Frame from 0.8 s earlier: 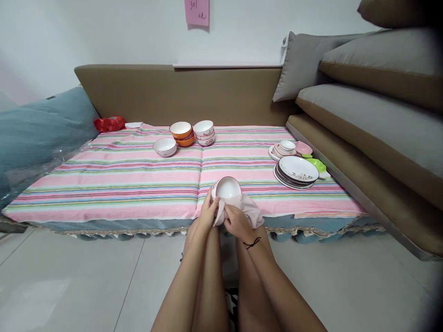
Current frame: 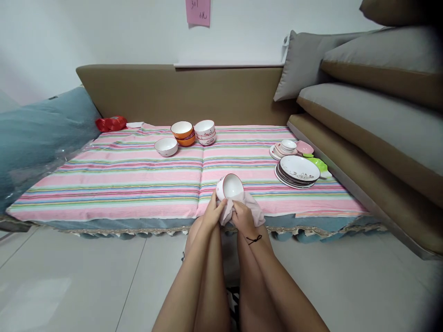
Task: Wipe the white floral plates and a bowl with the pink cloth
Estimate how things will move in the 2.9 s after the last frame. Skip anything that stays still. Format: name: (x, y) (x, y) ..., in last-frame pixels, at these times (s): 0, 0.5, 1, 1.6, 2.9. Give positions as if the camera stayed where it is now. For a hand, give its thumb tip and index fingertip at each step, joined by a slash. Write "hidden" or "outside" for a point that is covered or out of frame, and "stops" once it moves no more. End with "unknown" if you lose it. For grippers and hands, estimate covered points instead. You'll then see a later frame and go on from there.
left hand: (225, 198)/(221, 187) (220, 196)/(214, 188) (216, 193)/(213, 186) (221, 197)/(217, 186) (220, 196)/(217, 187)
right hand: (234, 209)/(228, 210) (236, 210)/(228, 201) (232, 210)/(225, 198) (230, 213)/(224, 207) (233, 214)/(225, 209)

